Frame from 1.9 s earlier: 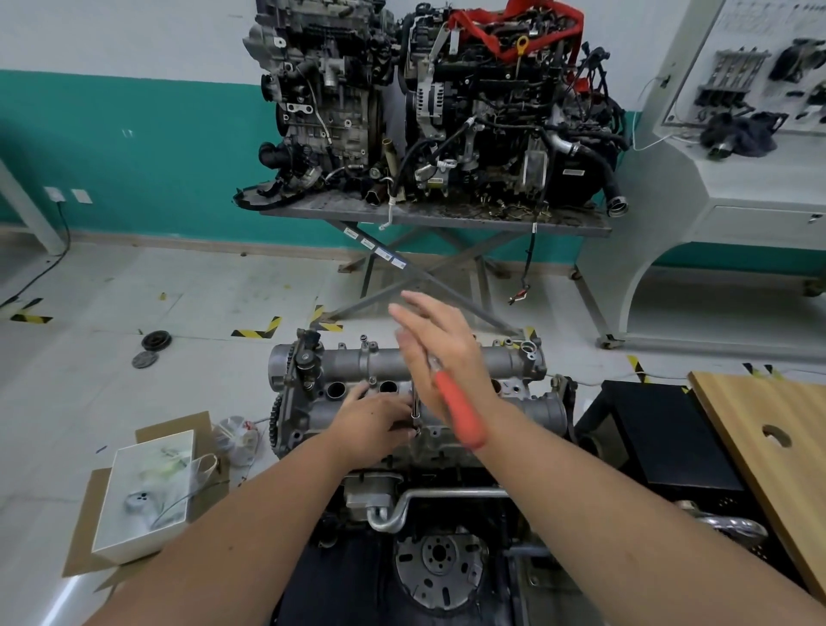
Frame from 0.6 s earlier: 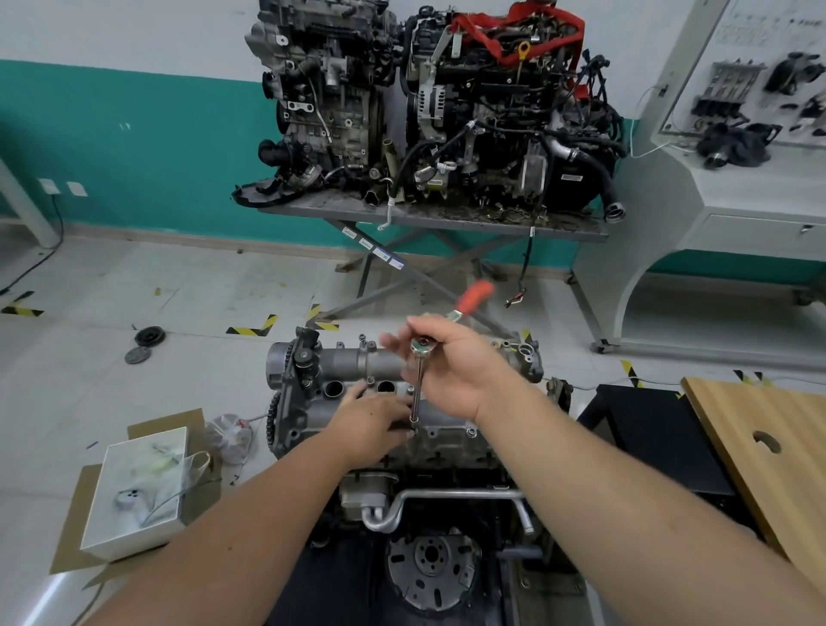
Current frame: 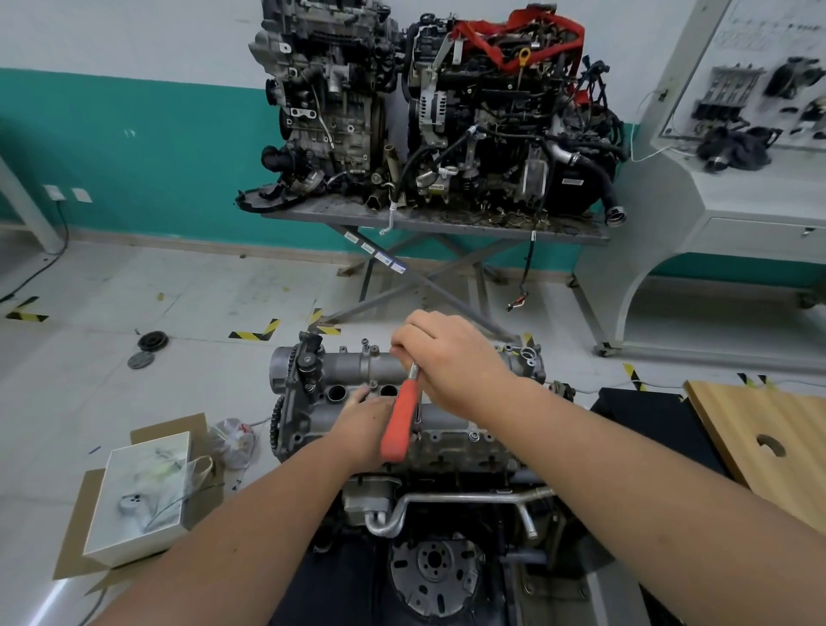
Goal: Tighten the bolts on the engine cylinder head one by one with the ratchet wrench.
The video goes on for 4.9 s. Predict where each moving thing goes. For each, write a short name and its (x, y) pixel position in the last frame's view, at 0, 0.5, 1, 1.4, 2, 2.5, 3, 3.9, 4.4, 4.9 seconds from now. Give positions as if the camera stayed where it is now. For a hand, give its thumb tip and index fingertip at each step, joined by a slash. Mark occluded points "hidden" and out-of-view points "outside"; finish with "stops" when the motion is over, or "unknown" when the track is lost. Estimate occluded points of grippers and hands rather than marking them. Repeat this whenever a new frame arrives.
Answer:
ratchet wrench with red handle and extension bar: (410, 382) (376, 379) (478, 339) (423, 383) (385, 375) (471, 323) (406, 380) (380, 320) (423, 386) (406, 378)
left hand: (414, 427)/(414, 412) (412, 431)/(420, 424) (416, 432)/(421, 426) (410, 430)/(411, 426) (416, 431)/(411, 428) (416, 434)/(414, 432) (416, 438)/(423, 422) (415, 433)/(417, 424) (415, 432)/(415, 415) (407, 432)/(409, 408)
right hand: (399, 345)/(400, 342) (391, 363)/(369, 337) (416, 311)/(423, 322) (398, 335)/(398, 333) (394, 365)/(382, 331) (410, 314)/(417, 320) (418, 344)/(390, 328) (394, 322)/(406, 348) (399, 331)/(391, 321) (414, 364)/(401, 342)

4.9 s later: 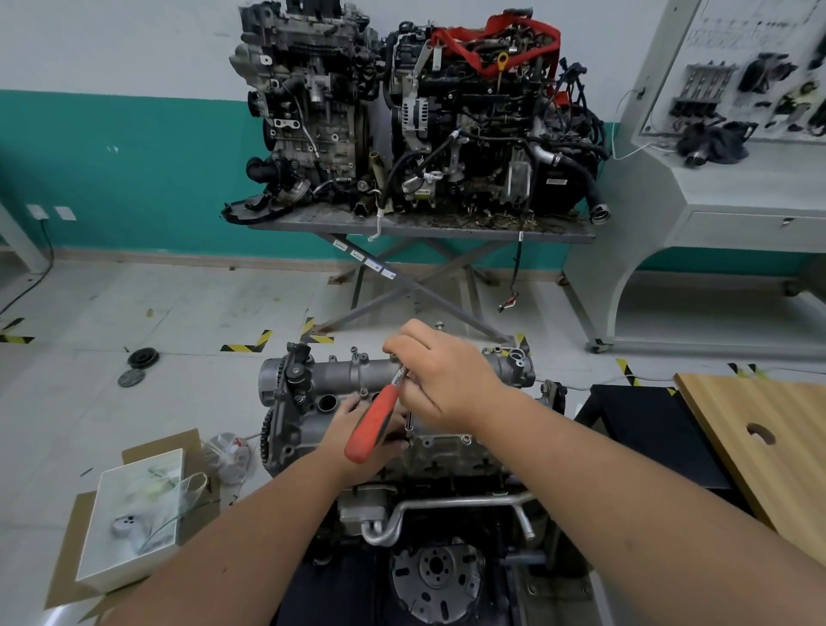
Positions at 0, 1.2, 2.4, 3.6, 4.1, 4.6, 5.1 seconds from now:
ratchet wrench with red handle and extension bar: (392, 386) (452, 368) (371, 382) (413, 391) (352, 381) (383, 322) (397, 397)
left hand: (399, 439)/(400, 415) (405, 441)/(406, 436) (406, 443)/(406, 437) (405, 434)/(409, 415) (408, 436)/(413, 402) (407, 442)/(409, 434) (407, 441)/(397, 411)
right hand: (399, 371)/(387, 350) (409, 322)/(389, 313) (382, 372)/(368, 338) (390, 350)/(376, 324) (362, 374)/(356, 333) (383, 343)/(379, 353) (375, 352)/(373, 349)

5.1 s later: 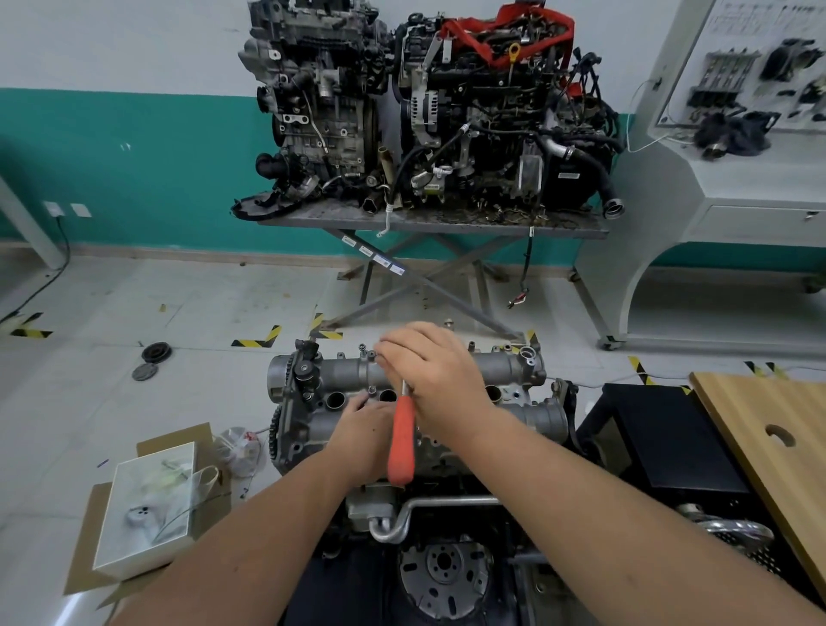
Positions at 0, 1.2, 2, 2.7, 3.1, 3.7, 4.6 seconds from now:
ratchet wrench with red handle and extension bar: (405, 396) (364, 388) (458, 341) (448, 320) (377, 336) (424, 315) (453, 392)
left hand: (415, 440)/(406, 409) (415, 440)/(409, 437) (416, 438)/(418, 429) (414, 439)/(414, 433) (417, 439)/(418, 431) (417, 440)/(414, 433) (414, 440)/(423, 426)
right hand: (383, 351)/(381, 348) (381, 372)/(388, 375) (411, 326)/(382, 350) (421, 317)/(418, 326) (395, 356)/(358, 351) (418, 342)/(416, 328) (417, 352)/(408, 317)

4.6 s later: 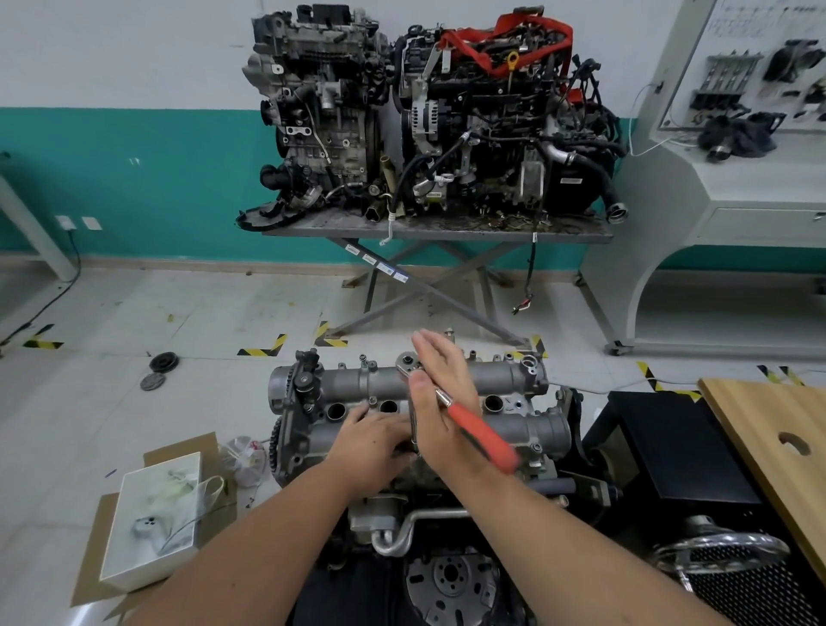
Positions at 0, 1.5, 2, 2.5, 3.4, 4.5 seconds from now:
ratchet wrench with red handle and extension bar: (449, 405) (453, 326) (477, 398) (365, 379) (467, 373) (417, 321)
left hand: (415, 452)/(424, 438) (460, 335)/(441, 341) (475, 397)/(441, 384) (396, 338)/(433, 350) (470, 364)/(428, 367) (427, 321)/(432, 355)

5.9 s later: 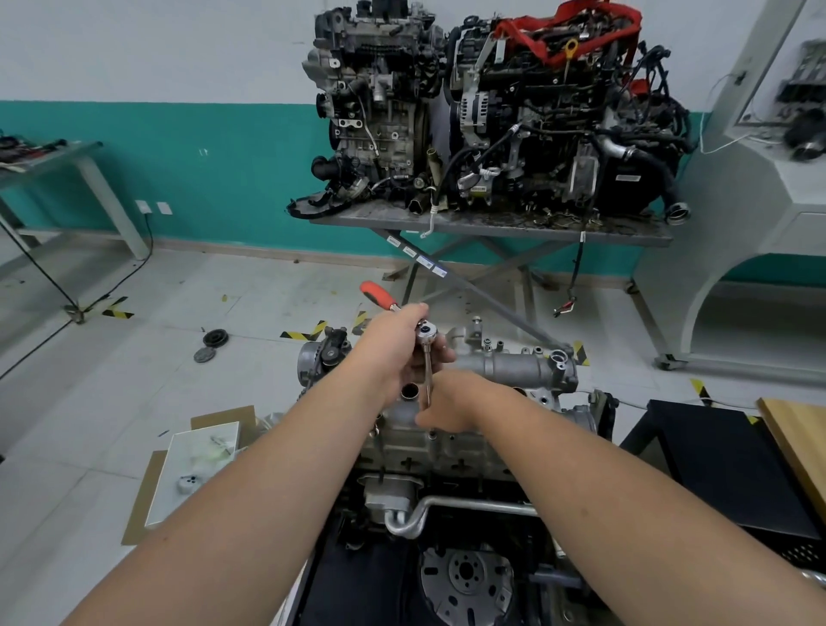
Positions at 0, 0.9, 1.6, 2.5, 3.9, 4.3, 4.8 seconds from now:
ratchet wrench with red handle and extension bar: (394, 307) (464, 368) (409, 303) (448, 370) (428, 371) (393, 308) (431, 296)
left hand: (424, 310)/(434, 326) (491, 348)/(442, 347) (434, 304)/(440, 321) (476, 334)/(453, 330) (428, 299)/(449, 318) (420, 304)/(431, 320) (437, 299)/(436, 325)
right hand: (420, 413)/(426, 410) (419, 394)/(417, 384) (422, 409)/(428, 407) (427, 379)/(419, 359) (417, 384)/(409, 378) (417, 413)/(431, 407) (421, 417)/(428, 407)

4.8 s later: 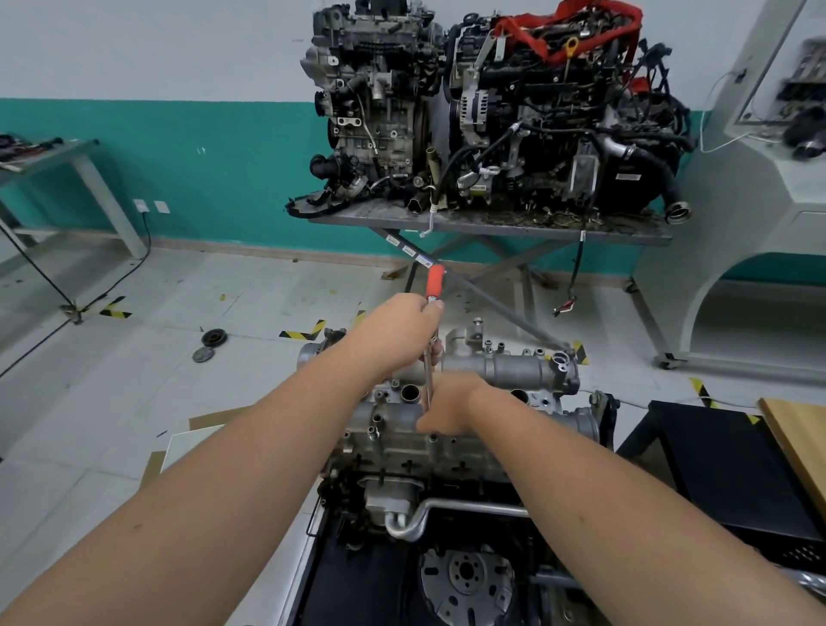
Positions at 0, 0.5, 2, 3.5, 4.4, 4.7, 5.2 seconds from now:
ratchet wrench with red handle and extension bar: (432, 298) (433, 376) (391, 311) (399, 308) (370, 363) (385, 316) (465, 316)
left hand: (439, 301)/(437, 328) (459, 323)/(461, 325) (406, 305)/(436, 328) (416, 307)/(435, 323) (405, 317)/(447, 329) (405, 315)/(425, 324) (444, 323)/(432, 333)
right hand: (421, 420)/(428, 410) (419, 392)/(416, 378) (423, 417)/(427, 396) (418, 417)/(429, 408) stops

